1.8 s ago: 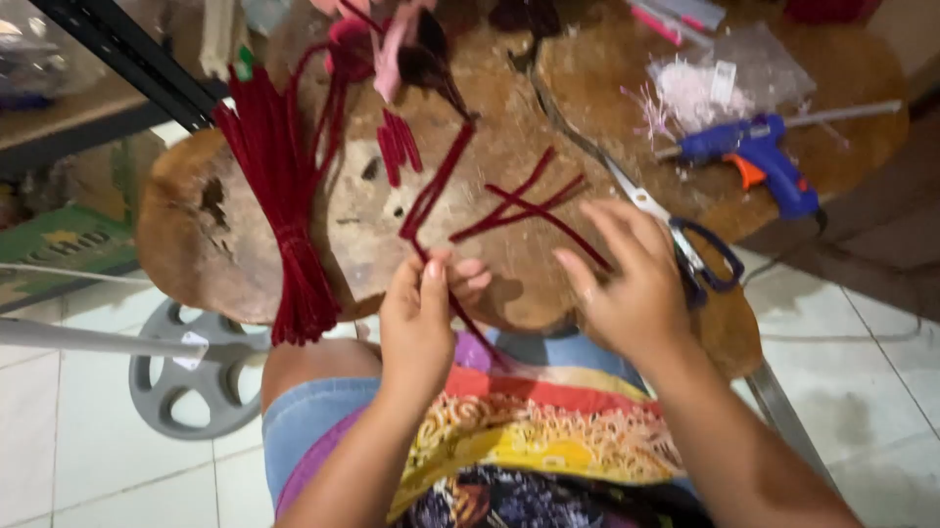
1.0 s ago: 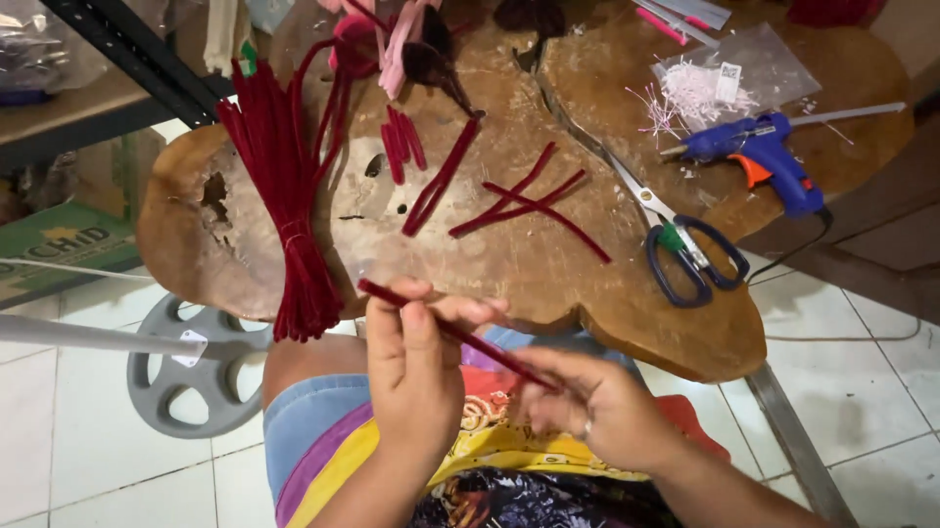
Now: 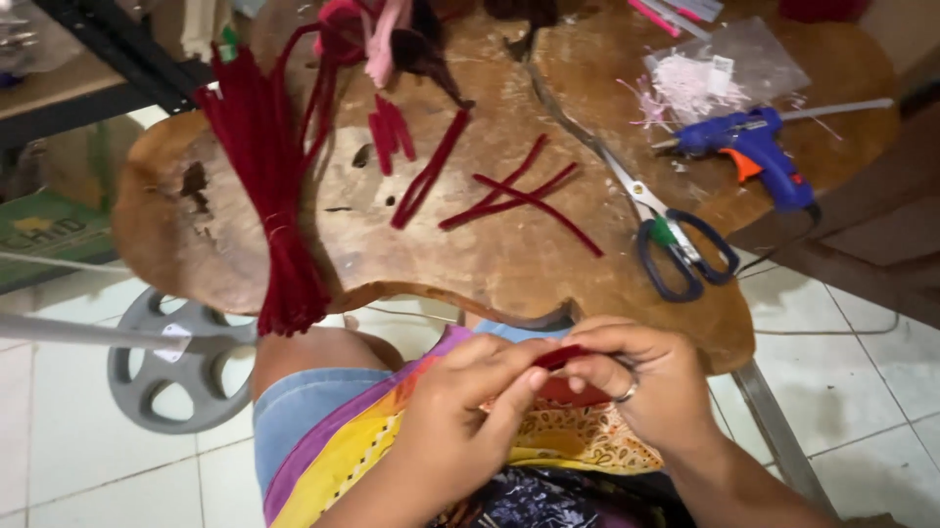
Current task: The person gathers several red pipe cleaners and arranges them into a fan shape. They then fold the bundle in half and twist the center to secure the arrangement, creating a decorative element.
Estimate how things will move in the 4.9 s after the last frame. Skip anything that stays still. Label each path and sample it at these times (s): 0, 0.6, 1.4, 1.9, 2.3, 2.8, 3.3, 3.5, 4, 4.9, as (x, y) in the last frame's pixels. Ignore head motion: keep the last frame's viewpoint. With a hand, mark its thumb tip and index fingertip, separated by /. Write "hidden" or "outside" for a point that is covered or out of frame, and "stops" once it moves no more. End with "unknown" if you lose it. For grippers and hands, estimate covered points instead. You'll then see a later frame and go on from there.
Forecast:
short red pipe cleaner: (552, 361) (562, 370) (521, 389) (512, 319) (505, 288) (515, 266) (531, 239) (534, 240) (519, 241) (519, 241)
short red pipe cleaner: (542, 207) (542, 207) (542, 207) (542, 207) (542, 207) (542, 207) (542, 207) (542, 207) (530, 183) (523, 189)
left hand: (540, 376)/(560, 346) (547, 388)/(565, 351) (529, 351)/(563, 370) (521, 281)/(545, 305) (510, 283)/(536, 309) (511, 310)/(541, 332) (488, 274)/(497, 317) (468, 225)/(459, 227) (469, 212)/(461, 205) (506, 200)/(503, 190)
right hand: (572, 364)/(567, 348) (566, 375)/(563, 357) (545, 347)/(532, 341) (507, 241)/(501, 260) (500, 225)/(499, 235) (509, 204)/(511, 212) (538, 199)/(537, 197) (553, 205)/(553, 206) (550, 219)/(561, 189) (541, 191)/(537, 180)

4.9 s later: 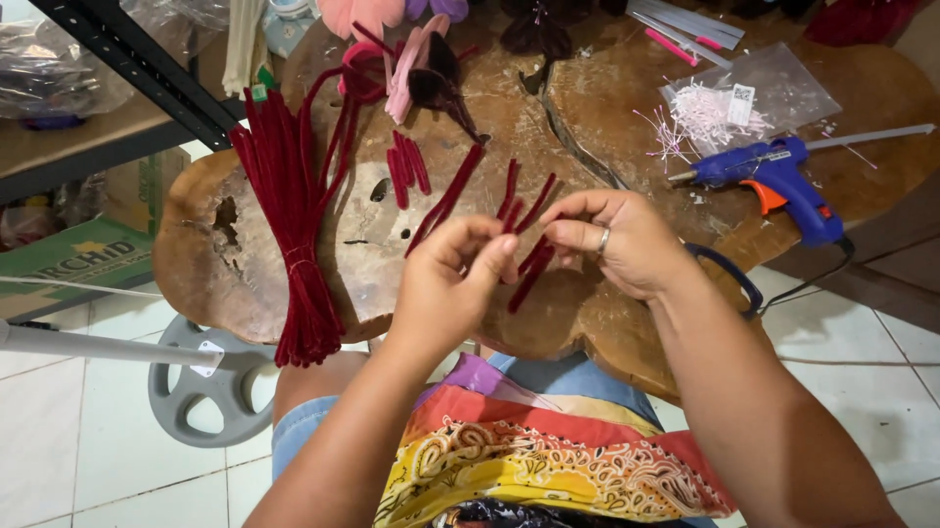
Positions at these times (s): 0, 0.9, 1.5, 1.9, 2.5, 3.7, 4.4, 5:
short red pipe cleaner: (526, 238) (539, 256) (530, 298) (528, 279) (539, 272) (523, 265) (506, 263) (506, 263)
long V-bent red pipe cleaner: (520, 205) (520, 205) (520, 205) (520, 205) (520, 205) (520, 205) (541, 201) (499, 214)
left hand: (512, 244)/(509, 234) (536, 268)/(537, 258) (544, 264)/(559, 292) (531, 269)/(545, 292) (535, 288)/(548, 315) (479, 265)/(466, 260) (500, 258)/(496, 252) (438, 229)/(432, 214)
right hand: (550, 231)/(546, 219) (539, 248)/(538, 233) (539, 253)/(536, 250) (538, 227)/(535, 235) (552, 228)/(558, 233) (537, 228)/(542, 233) (553, 203)/(539, 185) (587, 173)/(583, 160)

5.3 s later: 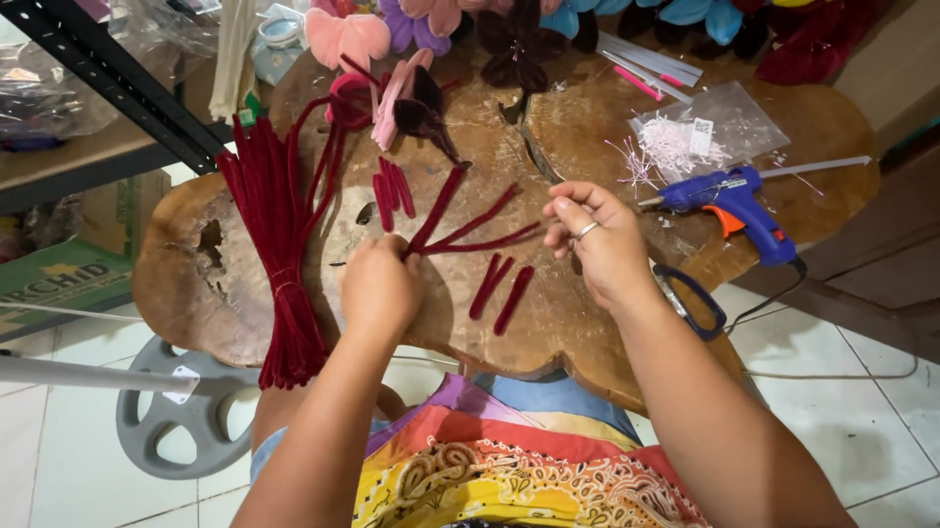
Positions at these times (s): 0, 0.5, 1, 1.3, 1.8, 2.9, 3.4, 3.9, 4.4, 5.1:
long V-bent red pipe cleaner: (473, 235) (457, 211) (450, 216) stops
short red pipe cleaner: (435, 211) (436, 205) (416, 201) (399, 173) (535, 223) (515, 276) (511, 276) (504, 269) (505, 273) (507, 307)
short red pipe cleaner: (442, 213) (443, 208) (423, 227) stops
left hand: (414, 259)/(403, 253) (416, 252)/(407, 247) (403, 252)/(404, 224) (373, 249)/(366, 186) (499, 299)/(482, 227) (506, 329)/(528, 306) (497, 304)/(516, 299) (492, 291)/(494, 279) (492, 300)/(491, 285) (509, 274)/(535, 299)
right hand: (559, 200)/(555, 191) (555, 203)/(550, 195) (551, 204)/(546, 198) (547, 207)/(540, 200) (506, 281)/(503, 265) (529, 258)/(512, 252) (514, 252)/(498, 250) (522, 252)/(512, 237) (513, 262)/(506, 246) (518, 261)/(510, 269)

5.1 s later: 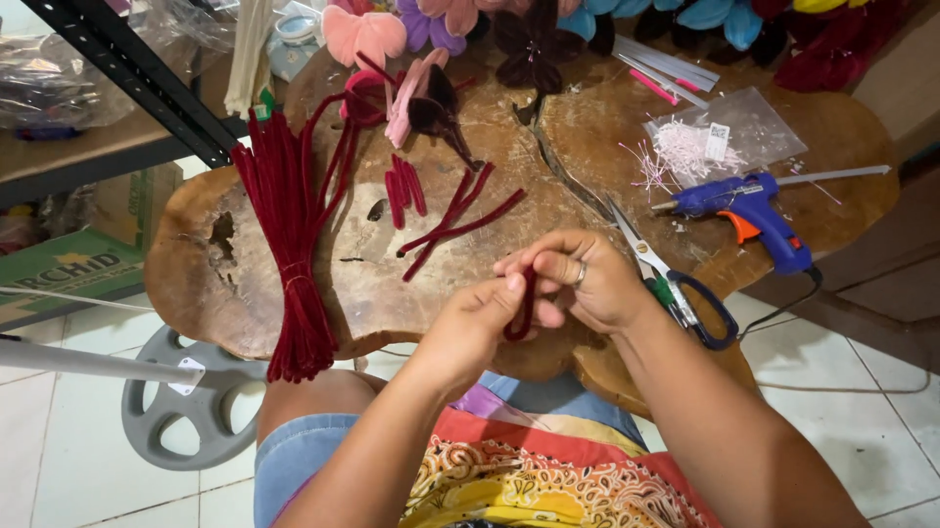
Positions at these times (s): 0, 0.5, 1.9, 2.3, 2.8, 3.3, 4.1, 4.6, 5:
long V-bent red pipe cleaner: (460, 220) (460, 220) (460, 220) (460, 220) (460, 217) (447, 179) (475, 224) (476, 229) (461, 206)
short red pipe cleaner: (521, 305) (537, 296) (554, 252) (511, 274) (488, 256) stops
short red pipe cleaner: (439, 227) (439, 227) (439, 227) (439, 227) (439, 227) (439, 227) (448, 212) (478, 239) (479, 219)
left hand: (522, 272)/(547, 298) (533, 292)/(556, 302) (516, 325)/(511, 358) (465, 281)/(461, 271) (417, 244)/(410, 239) (409, 229)/(405, 225) (424, 253)/(417, 245) (442, 289)/(433, 290) (443, 276)/(437, 276)
right hand: (531, 259)/(523, 267) (544, 248)/(531, 261) (568, 198)/(555, 205) (538, 236)/(540, 227) (540, 231)/(538, 225) (541, 219)/(534, 206) (543, 220)/(536, 204) (550, 215)/(543, 201) (550, 211)/(541, 201)

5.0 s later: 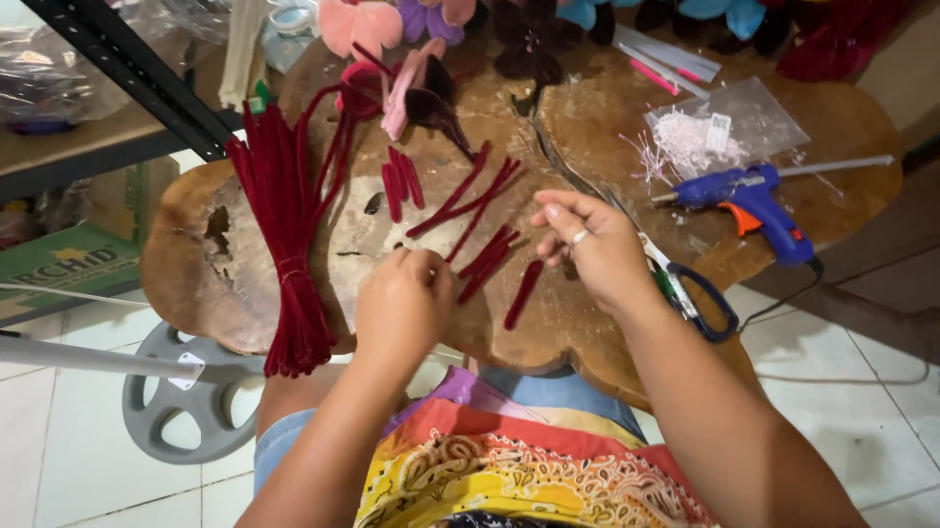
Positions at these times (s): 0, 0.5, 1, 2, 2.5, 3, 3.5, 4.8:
short red pipe cleaner: (479, 214) (530, 259) (535, 260) (526, 275) (513, 270) (517, 285) stops
left hand: (443, 273)/(436, 272) (490, 322)/(485, 320) (513, 317)/(513, 298) (516, 312)/(527, 308) (515, 279)/(513, 279) (521, 285)/(514, 285) (525, 288)/(520, 297) (521, 292)/(537, 315)
right hand: (550, 207)/(541, 196) (564, 202)/(559, 188) (560, 212)/(548, 206) (543, 231)/(534, 225) (519, 266)/(510, 261) (517, 264)/(510, 262) (520, 265)/(518, 268) (528, 246)/(519, 248)

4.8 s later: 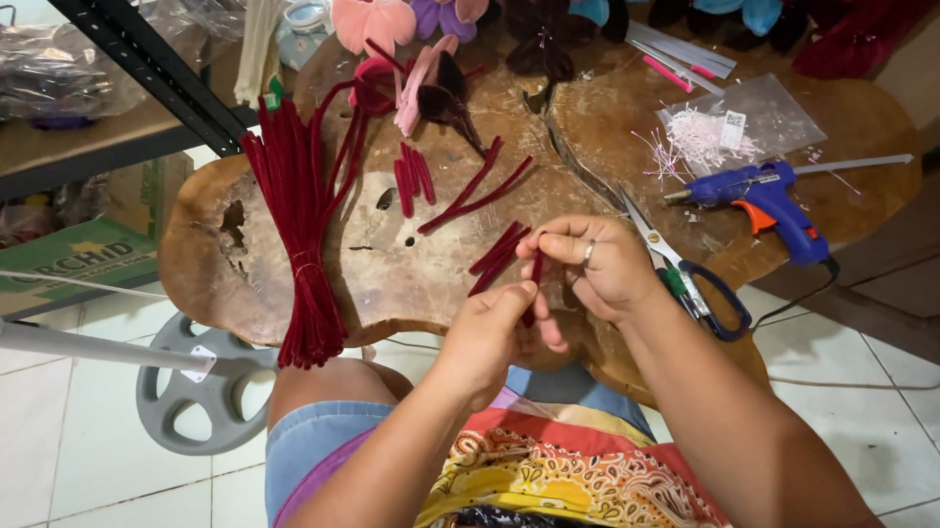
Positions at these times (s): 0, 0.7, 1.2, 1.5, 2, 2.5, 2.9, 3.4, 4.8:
short red pipe cleaner: (534, 306) (534, 306) (534, 306) (534, 306) (534, 306) (534, 306) hidden hidden (550, 323)
long V-bent red pipe cleaner: (473, 197) (473, 197) (473, 197) (479, 195) (581, 239) (544, 442) (473, 465) (518, 483) (459, 420)
short red pipe cleaner: (533, 285) (543, 257) (526, 250) stops
left hand: (532, 286)/(549, 310) (531, 274)/(538, 283) (442, 270)/(446, 262) (419, 237)/(422, 215) (508, 316)/(515, 315) (506, 408)/(499, 404) (510, 397)/(517, 398) (512, 435)/(515, 374) (447, 319)/(453, 296)
right hand: (541, 242)/(531, 243) (556, 216)/(548, 220) (557, 221)/(577, 184) (584, 198)/(584, 184) (554, 285)/(547, 253) (542, 436)/(536, 432) outside (517, 504)/(513, 489) (511, 311)/(540, 305)

